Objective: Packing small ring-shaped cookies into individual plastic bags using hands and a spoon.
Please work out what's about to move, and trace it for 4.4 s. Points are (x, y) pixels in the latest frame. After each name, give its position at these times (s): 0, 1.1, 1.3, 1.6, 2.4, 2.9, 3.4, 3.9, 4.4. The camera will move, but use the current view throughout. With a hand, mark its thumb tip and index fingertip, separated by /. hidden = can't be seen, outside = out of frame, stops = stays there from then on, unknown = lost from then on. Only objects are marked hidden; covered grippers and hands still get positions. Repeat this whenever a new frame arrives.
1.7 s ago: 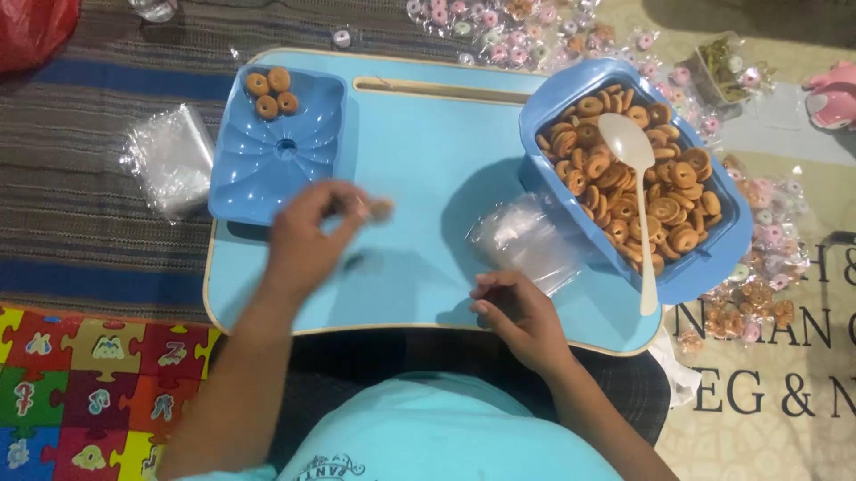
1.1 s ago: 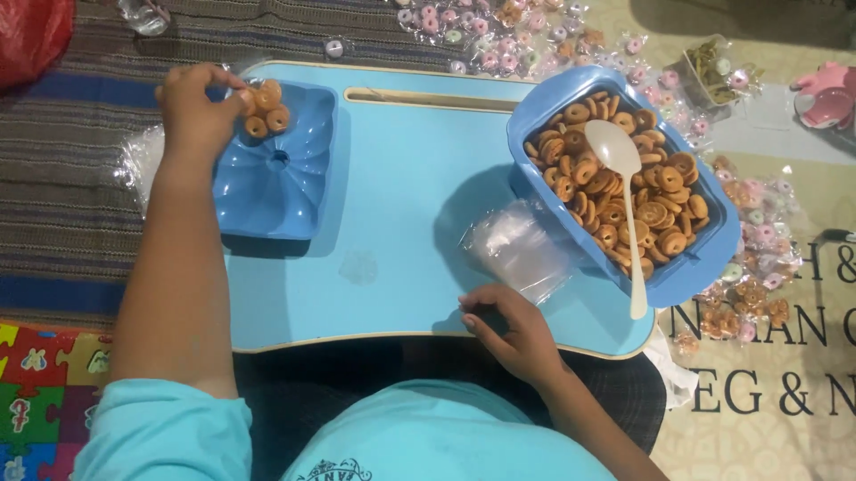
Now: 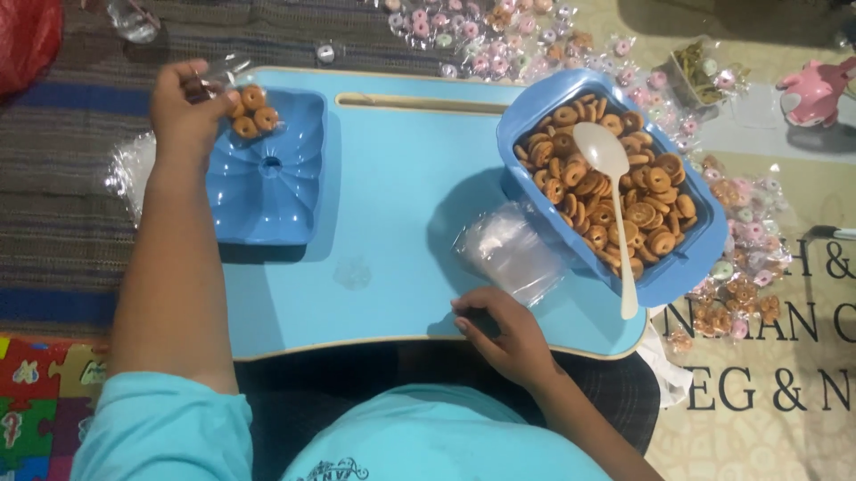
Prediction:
small wrapped cookie packet: (230, 80) (255, 105) stops
clear plastic bag: (512, 253) (512, 253) (512, 253) (512, 253) (512, 253) (518, 259) (524, 265) (546, 310) (650, 321)
left hand: (234, 97)/(206, 66) (222, 111)/(188, 73) (326, 187)/(321, 172) (418, 285)/(425, 261) (411, 275)/(419, 254) (502, 323)/(523, 288) (495, 311)/(487, 281) (493, 313)/(500, 260) (486, 302)/(501, 267)
right hand: (459, 323)/(456, 309) (458, 324)/(455, 308) (463, 325)/(455, 310) (521, 305)/(515, 283) (532, 292)/(535, 291) (521, 291)/(546, 295) (535, 296)/(532, 295) (554, 331)/(543, 333) (648, 327)/(667, 324)

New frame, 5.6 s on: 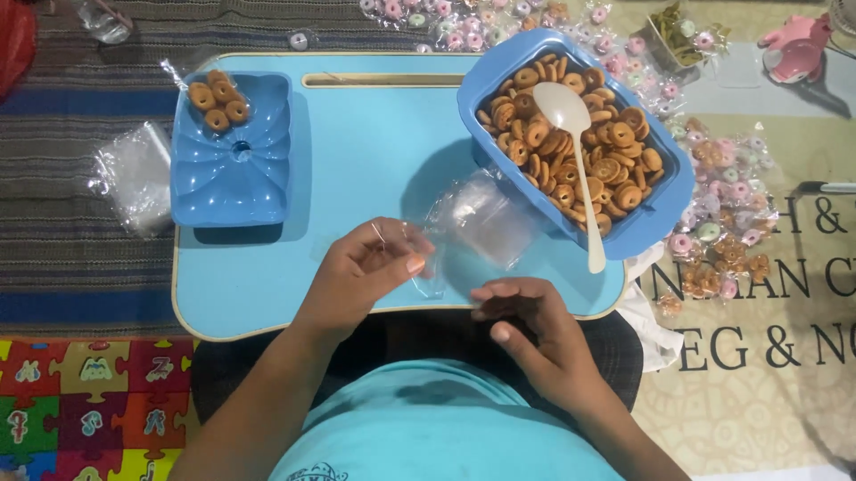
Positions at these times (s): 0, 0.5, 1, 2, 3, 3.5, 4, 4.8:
white plastic spoon: (578, 151) (578, 151) (578, 151) (578, 151) (658, 154) (713, 203) (643, 157) (718, 206)
clear plastic bag: (412, 258) (439, 289) (438, 300) (402, 296) (391, 267) stops
left hand: (419, 261)/(410, 261) (449, 308)/(431, 305) (457, 316)/(452, 313) (421, 295)/(415, 295) (392, 257)/(386, 267) stops
right hand: (499, 328)/(496, 294) (483, 317)/(468, 300) (497, 314)/(457, 322) (543, 307)/(587, 235) (688, 275)/(679, 240) (838, 308)/(833, 277) (732, 270)/(716, 266) outside/(853, 252)

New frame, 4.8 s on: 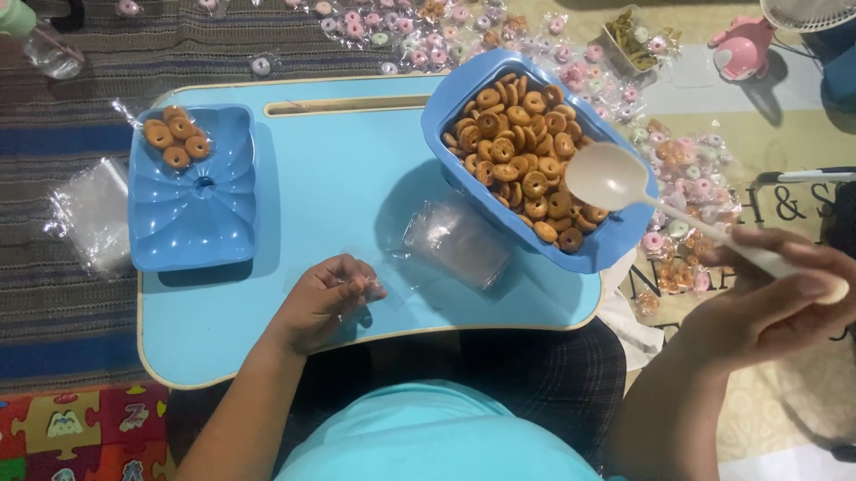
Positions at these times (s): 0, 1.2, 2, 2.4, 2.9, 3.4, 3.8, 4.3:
white plastic spoon: (675, 214) (652, 228) (525, 337) (535, 338) (640, 259) (610, 233) (662, 218) (635, 188)
clear plastic bag: (366, 291) (376, 302) (404, 345) (420, 351) (409, 336) (400, 317) (391, 316) (385, 304)
ring-shaped cookie: hidden (555, 171) (420, 311) (411, 325) (402, 340) (394, 323) (383, 319) (376, 312)
left hand: (364, 283)/(358, 289) (387, 292)/(383, 294) (419, 339)/(413, 328) (418, 332)/(443, 328) (403, 336)/(421, 312) (391, 316)/(402, 303) (380, 314)/(396, 288) (377, 307)/(388, 281)
right hand: (825, 282)/(802, 250) (805, 308)/(773, 277) (697, 432)/(658, 368) (735, 432)/(673, 381) (809, 347)/(784, 311) (718, 268)/(715, 255) (796, 276)/(778, 261) (712, 260)/(710, 233)

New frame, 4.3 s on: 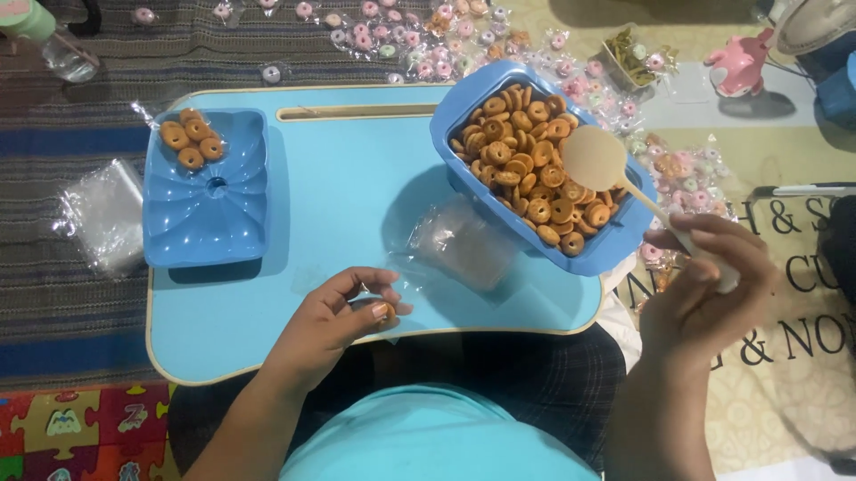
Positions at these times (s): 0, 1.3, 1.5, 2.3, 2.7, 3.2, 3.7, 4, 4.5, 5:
white plastic spoon: (639, 195) (597, 253) (567, 261) (520, 297) (553, 275) (558, 293) (537, 302) (538, 304) (541, 307) (549, 300)
clear plastic bag: (395, 305) (400, 307) (402, 307) (420, 304) (413, 290) (420, 301) (421, 308) (419, 309) (420, 314) (416, 304)
ring-shaped cookie: (385, 313) (391, 316) (391, 318) (407, 316) (400, 299) (406, 310) (414, 322) (410, 324) (418, 326) (414, 318)
ring-shaped cookie: hidden (496, 240) (468, 255) (423, 290) (413, 277) (429, 295) (415, 296) (412, 296) (412, 298) (407, 290)
left hand: (387, 308)/(397, 283) (385, 300)/(401, 278) (385, 303)/(404, 279) (385, 284)/(414, 283) (400, 302)/(409, 270) (396, 298)/(417, 270) (404, 309)/(424, 283) (404, 308)/(427, 286) (413, 312)/(438, 286) (411, 306)/(433, 283)
right hand: (712, 263)/(710, 238) (753, 274)/(717, 265) (714, 272)/(678, 263) (658, 353)/(631, 328) (694, 323)/(674, 307) (705, 315)/(673, 295) (683, 316)/(653, 304) (684, 309)/(650, 298) (694, 310)/(655, 297) (702, 305)/(665, 295)

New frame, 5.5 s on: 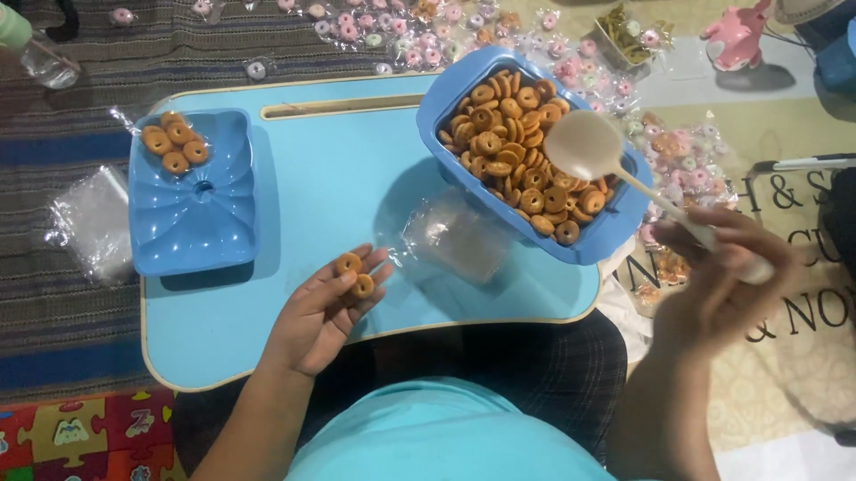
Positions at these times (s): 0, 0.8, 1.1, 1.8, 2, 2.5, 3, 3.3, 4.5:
white plastic spoon: (639, 187) (585, 162) (578, 167) (588, 157) (592, 158) (604, 211) (557, 255) (532, 273) (566, 270)
clear plastic bag: (365, 273) (359, 271) (355, 272) (351, 274) (351, 274) (379, 280) (387, 287) (396, 291) (408, 297)
ring-shaped cookie: (361, 286) (355, 284) (351, 286) (347, 287) (345, 286) (374, 297) (383, 304) (391, 310) (402, 317)
ring-shaped cookie: (348, 265) (340, 265) (336, 266) (331, 267) (330, 265) (360, 273) (369, 280) (378, 285) (390, 293)
ring-shaped cookie: hidden hidden hidden (507, 152) (515, 151) (504, 196) (454, 252) (436, 260) (414, 283)
left hand: (352, 276)/(369, 251) (346, 275)/(360, 250) (341, 277)/(355, 248) (337, 279)/(353, 249) (335, 278)/(351, 249) (363, 284)/(382, 256) (371, 293)/(394, 260) (377, 300)/(400, 266) (391, 301)/(410, 289)
right hand: (739, 252)/(734, 233) (698, 201)/(686, 197) (682, 195)/(666, 197) (704, 159)/(689, 162) (714, 168)/(698, 169) (751, 233)/(723, 229) (706, 269)/(675, 266) (666, 332)/(648, 315) (700, 291)/(678, 277)

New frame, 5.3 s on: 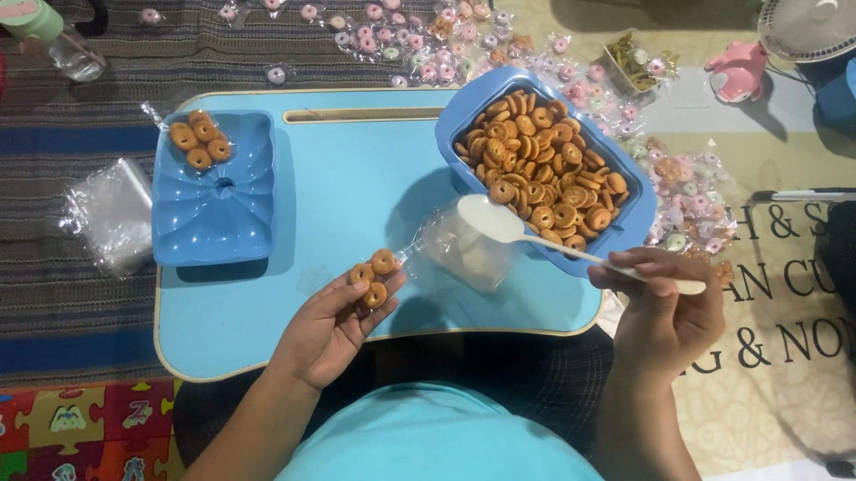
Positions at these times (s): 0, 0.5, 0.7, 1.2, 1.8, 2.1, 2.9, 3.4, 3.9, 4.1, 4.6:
white plastic spoon: (555, 247) (619, 213) (640, 201) (600, 183) (622, 183) (635, 210) (527, 267) (525, 279) (529, 280) (527, 282) (539, 275)
clear plastic bag: (380, 275) (380, 273) (375, 273) (362, 271) (370, 272) (381, 274) (391, 283) (401, 294) stops
ring-shaped cookie: (373, 295) (373, 293) (369, 292) (358, 290) (366, 291) (377, 293) (384, 303) (389, 311) (387, 311) (384, 318) hidden
ring-shaped cookie: (361, 275) (360, 273) (356, 273) (344, 271) (352, 272) (360, 274) (367, 281) (376, 288) stops
ring-shaped cookie: (383, 262) (381, 260) (377, 260) (365, 256) (373, 258) (383, 260) (394, 270) (400, 281) (399, 279) (396, 288) (397, 288)
ring-shaped cookie: hidden hidden hidden (516, 167) (538, 155) (541, 176) (436, 255) (425, 290) stops
left hand: (364, 283)/(384, 260) (363, 283)/(384, 258) (361, 282)/(381, 258) (350, 279)/(368, 254) (357, 281)/(375, 254) (366, 282)/(385, 256) (371, 291)/(388, 264) (380, 297)/(397, 275) (377, 298)/(395, 277) (390, 304)/(397, 280) (392, 303)/(398, 278)
right hand: (668, 277)/(643, 271) (752, 267)/(713, 261) (753, 251)/(730, 246) (712, 210)/(698, 205) (736, 210)/(714, 208) (774, 246)/(741, 237) (653, 305)/(633, 284) (652, 302)/(629, 282) (658, 297)/(635, 277) (657, 300)/(633, 282) (676, 296)/(652, 281)

